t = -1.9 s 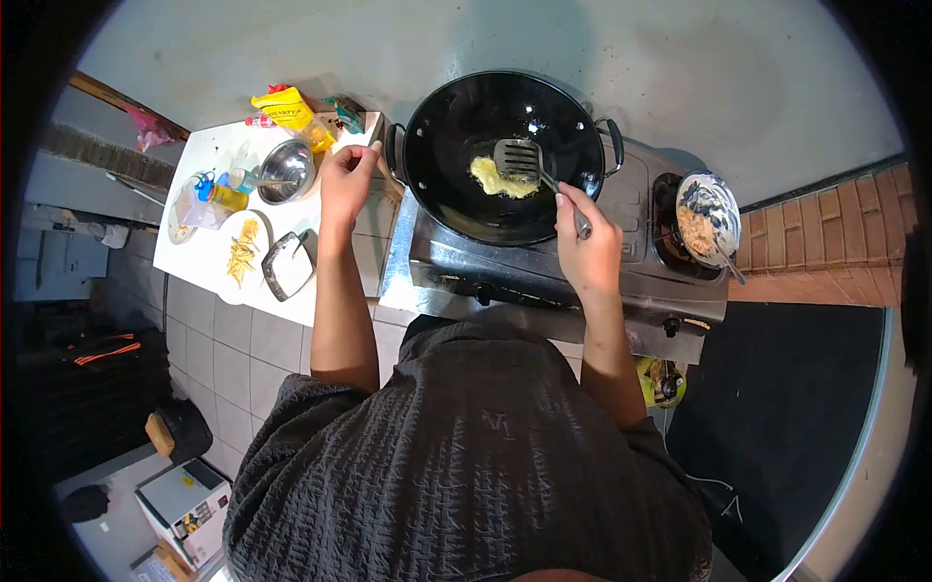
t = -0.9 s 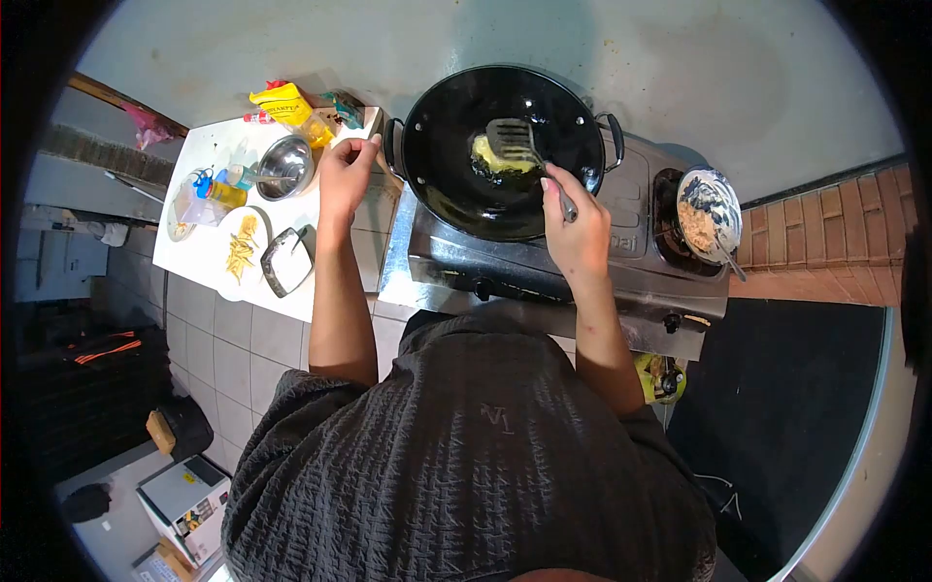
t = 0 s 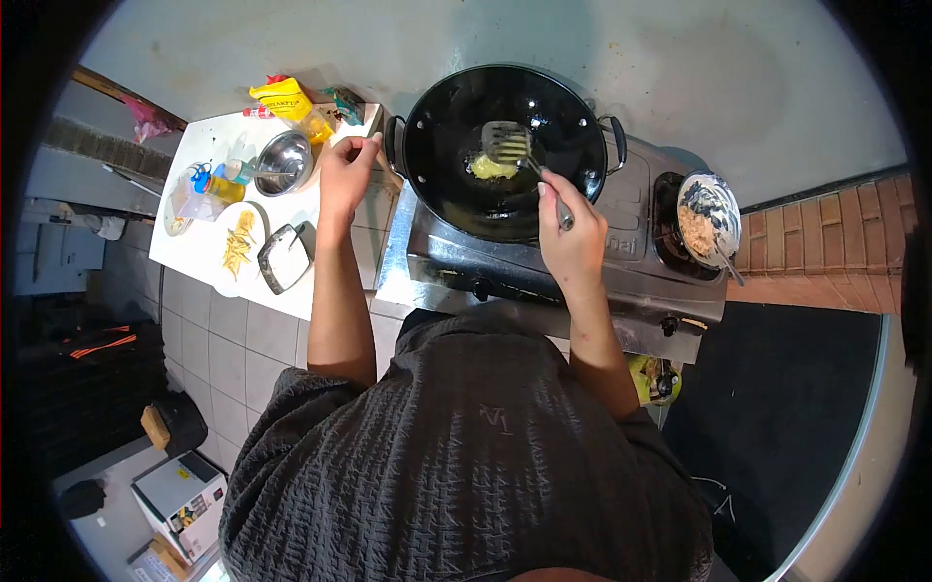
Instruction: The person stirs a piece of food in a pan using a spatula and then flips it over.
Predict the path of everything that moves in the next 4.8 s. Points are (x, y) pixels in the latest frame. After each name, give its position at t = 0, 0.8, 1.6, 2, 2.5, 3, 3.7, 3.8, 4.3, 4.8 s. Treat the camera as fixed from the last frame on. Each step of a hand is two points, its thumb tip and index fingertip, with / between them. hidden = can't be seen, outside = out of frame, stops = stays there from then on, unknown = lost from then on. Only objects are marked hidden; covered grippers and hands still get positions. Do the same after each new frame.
slotted metal spatula: (536, 169) (543, 153) (527, 171) (530, 180) (528, 187) (502, 206) (493, 194) (496, 188) (510, 190) (507, 185)
yellow battered fritter: (498, 162) (498, 169) (497, 169) (499, 157) (480, 157) (471, 155) (478, 154) (482, 148) (487, 150) (477, 162)
left hand: (378, 132)/(375, 145) (377, 132)/(375, 145) (380, 126)/(378, 140) (376, 111)/(375, 125) (396, 117)/(388, 139) (401, 123)/(389, 148) (384, 116)/(382, 146) (382, 117)/(382, 147) (380, 122)/(382, 149) (387, 128)/(381, 147)
right hand: (543, 184)/(545, 173) (546, 170)/(550, 156) (535, 201)/(540, 182) (536, 211)/(540, 191) (529, 225)/(534, 204) (491, 248)/(493, 228) (489, 219)/(492, 207) (491, 217)/(492, 200) (510, 216)/(510, 201) (511, 207)/(511, 195)

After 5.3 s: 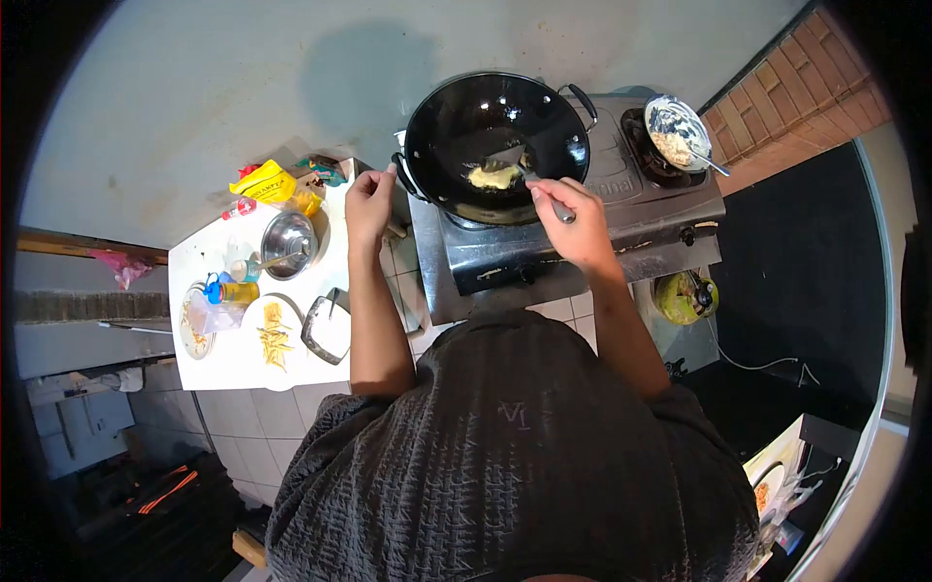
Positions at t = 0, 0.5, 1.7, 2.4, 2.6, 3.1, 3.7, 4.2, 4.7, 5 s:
slotted metal spatula: (530, 178) (528, 160) (530, 148) (525, 159) (533, 150) (539, 151) (517, 148) (540, 128) (558, 136) (555, 141)
yellow battered fritter: (495, 176) (499, 160) (497, 156) (506, 162) (499, 158) (503, 158) (492, 157) (492, 151) (486, 159) (486, 159)
right hand: (538, 189)/(535, 182) (532, 174)/(531, 163) (542, 160)/(541, 150) (532, 167)/(530, 156) (545, 162)/(544, 153) (550, 162)/(549, 152) (524, 164)/(523, 151) (550, 143)/(552, 134) (572, 101)/(574, 115) (568, 95)/(574, 111)

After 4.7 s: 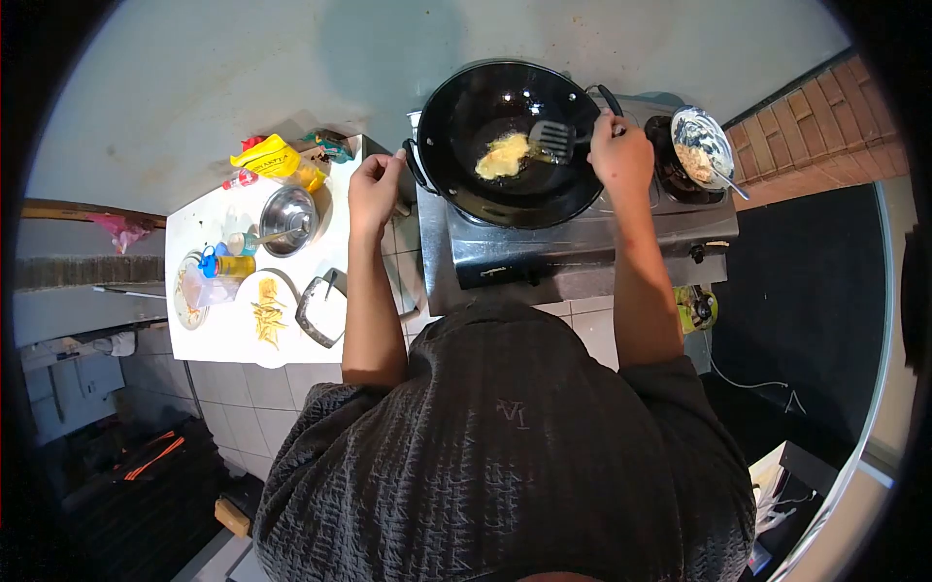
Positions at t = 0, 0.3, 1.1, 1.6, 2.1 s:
slotted metal spatula: (582, 140) (580, 145) (565, 132) (547, 121) (538, 133)
right hand: (603, 107)/(602, 120) (600, 99)/(603, 115) (594, 94)/(591, 114) (569, 94)/(566, 106) (558, 119)/(557, 129)

